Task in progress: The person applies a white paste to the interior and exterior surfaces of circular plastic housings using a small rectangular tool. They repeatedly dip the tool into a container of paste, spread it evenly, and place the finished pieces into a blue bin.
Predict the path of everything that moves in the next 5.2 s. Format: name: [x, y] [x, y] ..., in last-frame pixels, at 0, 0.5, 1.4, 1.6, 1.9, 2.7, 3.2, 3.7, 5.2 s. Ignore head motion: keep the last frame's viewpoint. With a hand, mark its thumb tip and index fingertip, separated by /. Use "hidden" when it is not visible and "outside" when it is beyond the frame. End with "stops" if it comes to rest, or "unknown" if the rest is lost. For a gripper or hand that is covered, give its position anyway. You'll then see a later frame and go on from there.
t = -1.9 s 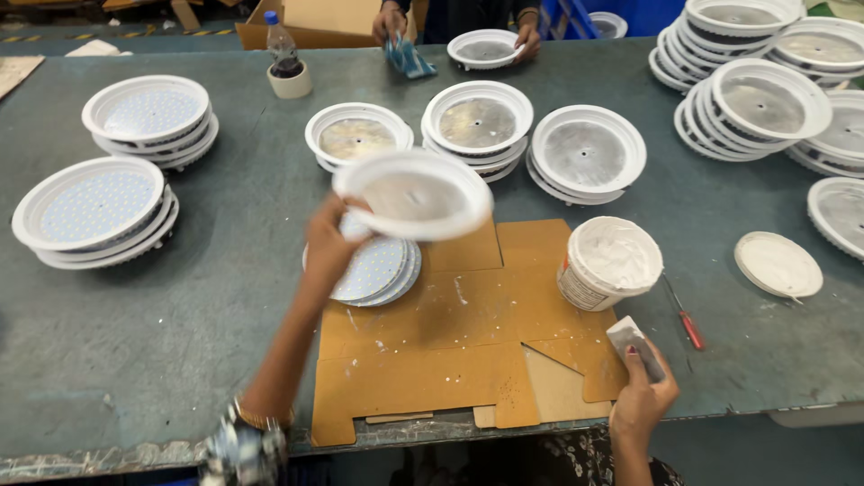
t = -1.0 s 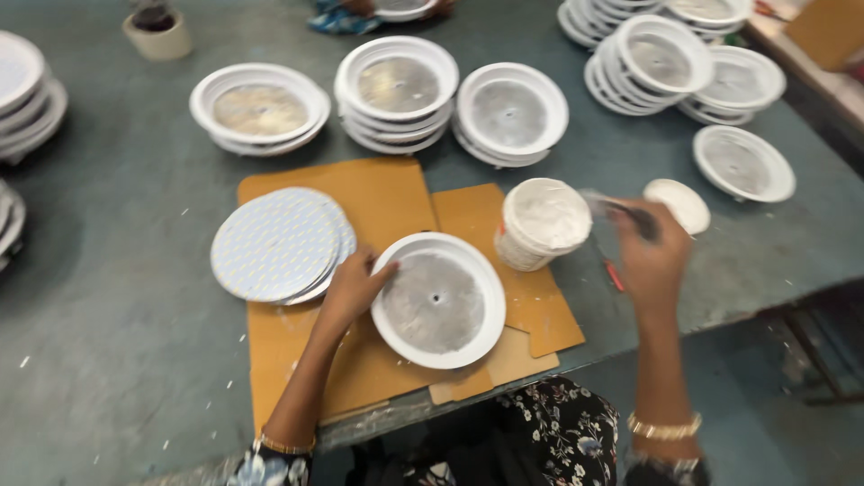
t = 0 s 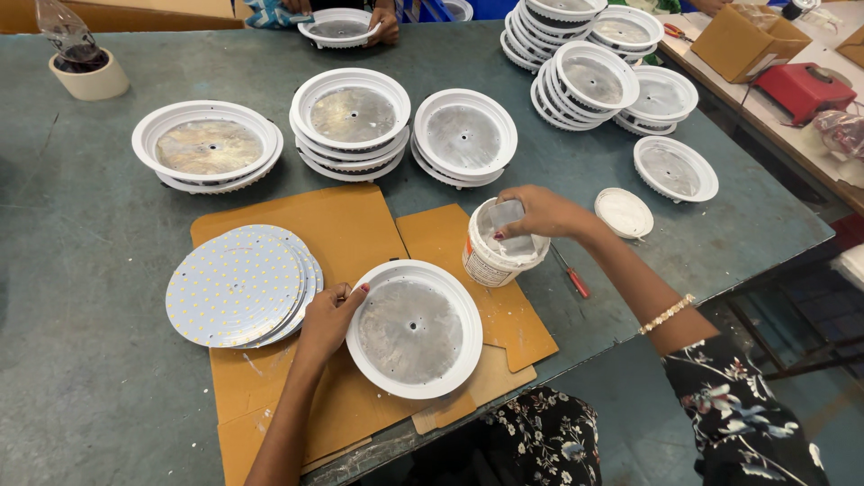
small rectangular metal scraper: [506, 219] [512, 220] [520, 214] [526, 211] [452, 268] [437, 327] [438, 288] [382, 329] [410, 380]
left hand: [365, 286]/[349, 315] [365, 286]/[349, 316] [364, 287]/[347, 318] [365, 288]/[348, 317] [363, 287]/[348, 318] [362, 287]/[353, 316] [369, 303]/[357, 329] [364, 298]/[356, 325] [366, 303]/[352, 332]
right hand: [499, 238]/[498, 211] [501, 221]/[508, 204] [515, 214]/[516, 197] [518, 211]/[523, 202] [458, 276]/[446, 260] [455, 340]/[437, 321] [431, 295]/[437, 299] [401, 343]/[372, 322] [403, 386]/[416, 384]

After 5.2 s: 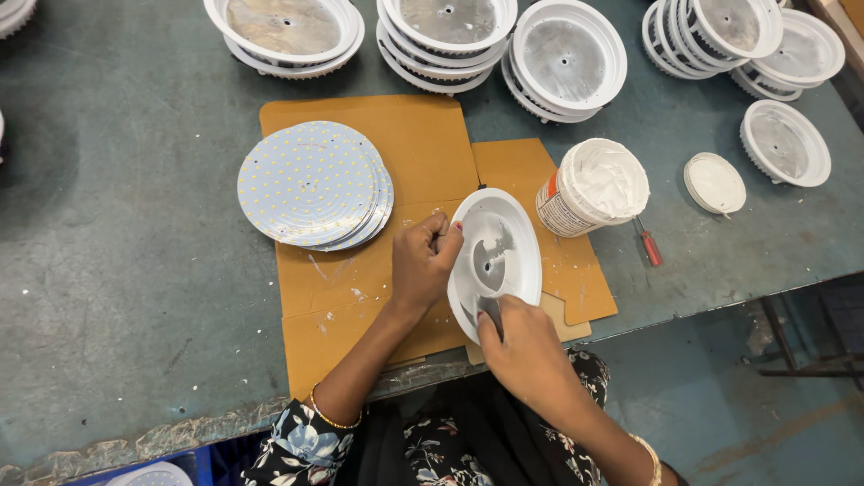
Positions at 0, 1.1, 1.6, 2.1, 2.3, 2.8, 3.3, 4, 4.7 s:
small rectangular metal scraper: [489, 312] [504, 239] [534, 245] [462, 230] [467, 286] [478, 242] [498, 260] [513, 243] [505, 230]
left hand: [459, 226]/[437, 253] [450, 216]/[426, 244] [447, 211]/[443, 233] [442, 211]/[443, 228] [442, 211]/[440, 230] [441, 212]/[438, 232] [437, 210]/[431, 237] [438, 212]/[431, 240] [444, 214]/[434, 243]
right hand: [484, 316]/[491, 316] [516, 246]/[509, 225] [530, 249]/[528, 247] [471, 246]/[455, 229] [491, 304]/[447, 279] [496, 251]/[472, 233] [524, 273]/[503, 253] [526, 257]/[509, 239] [512, 244]/[504, 221]

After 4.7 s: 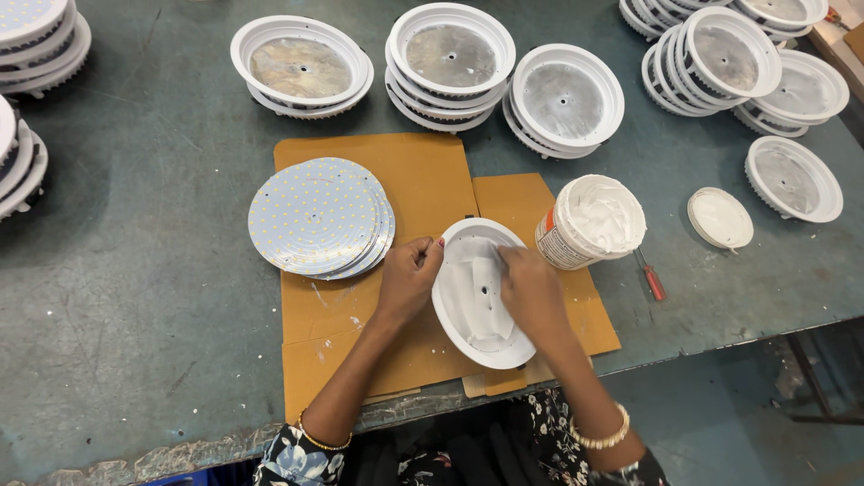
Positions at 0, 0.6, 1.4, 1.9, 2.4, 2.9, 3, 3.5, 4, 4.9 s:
small rectangular metal scraper: [501, 257] [495, 244] [525, 314] [518, 273] [631, 193] [595, 212] [595, 208] [627, 204] [464, 272] [461, 270]
right hand: [508, 271]/[501, 248] [491, 246]/[497, 254] [531, 317]/[524, 300] [523, 285]/[512, 267] [636, 203]/[629, 180] [598, 222]/[598, 182] [601, 218]/[604, 185] [622, 215]/[637, 199] [468, 279]/[455, 260] [474, 279]/[453, 266]

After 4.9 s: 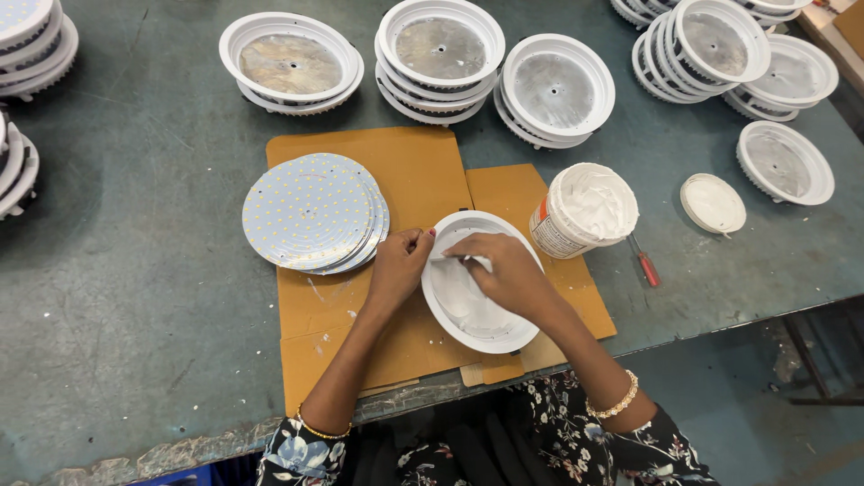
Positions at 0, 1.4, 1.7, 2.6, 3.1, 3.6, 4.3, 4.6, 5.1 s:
round white lamp housing: [482, 282] [511, 298] stops
small rectangular metal scraper: [456, 257] [526, 243] [510, 245] [481, 286] [592, 198] [610, 183] [529, 188] [501, 216] [609, 190]
round LED circuit board: [308, 212] [316, 208] [319, 210] [367, 172] [475, 215] [479, 217] [481, 223] [478, 228] [486, 230]
left hand: [430, 231]/[427, 250] [386, 209]/[308, 155] [389, 215]/[315, 159] [373, 140]/[366, 121] [426, 182]/[491, 175] [424, 182]/[487, 173] [421, 204]/[475, 184] [424, 222]/[459, 200] [433, 206]/[476, 189]
right hand: [469, 265]/[448, 253] [532, 250]/[517, 237] [518, 252]/[505, 240] [502, 289]/[477, 281] [590, 217]/[584, 185] [601, 195]/[621, 175] [534, 216]/[534, 180] [508, 269]/[494, 225] [620, 199]/[606, 174]

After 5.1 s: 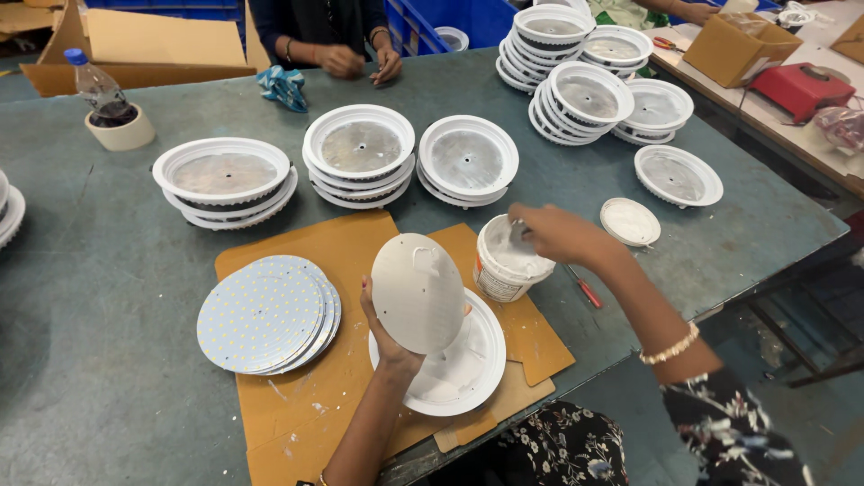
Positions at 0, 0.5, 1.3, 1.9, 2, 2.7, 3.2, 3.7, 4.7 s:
small rectangular metal scraper: [520, 234] [512, 239] [509, 242] [524, 233] [519, 240] [516, 234] [433, 289] [481, 270] [433, 325]
round LED circuit board: [419, 293] [414, 291] [412, 290] [414, 291] [415, 291] [416, 295] [418, 298] [441, 303] [438, 305]
left hand: [361, 283]/[402, 259] [356, 280]/[398, 255] [354, 279]/[398, 253] [355, 278]/[397, 254] [354, 278]/[398, 253] [356, 279]/[406, 256] [361, 287]/[401, 266] [420, 316]/[440, 263] [395, 290]/[438, 282]
right hand: [530, 240]/[514, 221] [516, 250]/[513, 224] [510, 249]/[508, 224] [527, 239]/[529, 220] [521, 246]/[519, 224] [526, 237]/[518, 221] [452, 325]/[433, 290] [476, 272]/[467, 253] [453, 348]/[433, 329]

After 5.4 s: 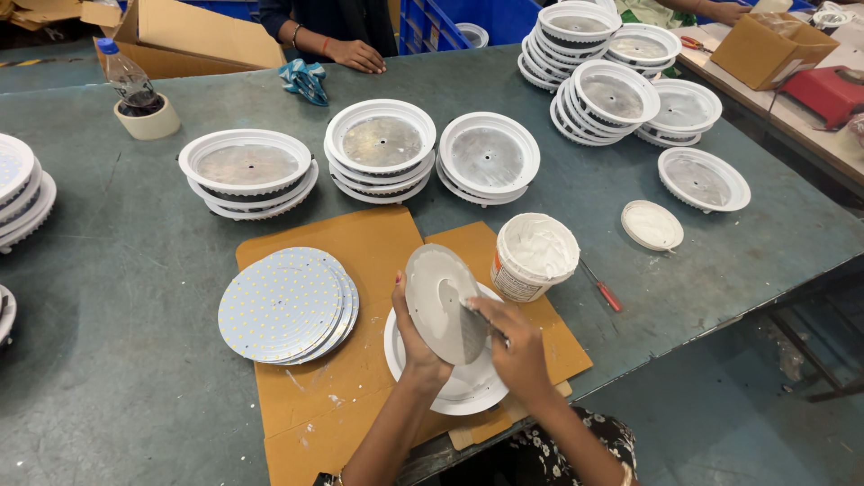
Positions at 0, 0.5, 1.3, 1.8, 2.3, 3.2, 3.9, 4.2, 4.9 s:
small rectangular metal scraper: [473, 321] [481, 334] [470, 334] [442, 335] [462, 326] [467, 259] [473, 315] [539, 338] [568, 314]
round LED circuit board: [447, 304] [449, 294] [439, 291] [440, 296] [437, 295] [442, 289] [452, 302] [446, 290] [462, 338]
left hand: [396, 283]/[434, 269] [437, 302]/[440, 262] [415, 298]/[432, 276] [422, 298]/[419, 274] [386, 278]/[425, 259] [407, 290]/[438, 268] [397, 283]/[439, 263] [404, 277]/[437, 251] [416, 340]/[383, 323]
right hand: [493, 327]/[473, 299] [473, 340]/[473, 326] [464, 338]/[457, 317] [464, 344]/[443, 319] [484, 339]/[457, 311] [463, 272]/[450, 253] [492, 336]/[472, 299] [537, 340]/[528, 319] [566, 320]/[567, 307]

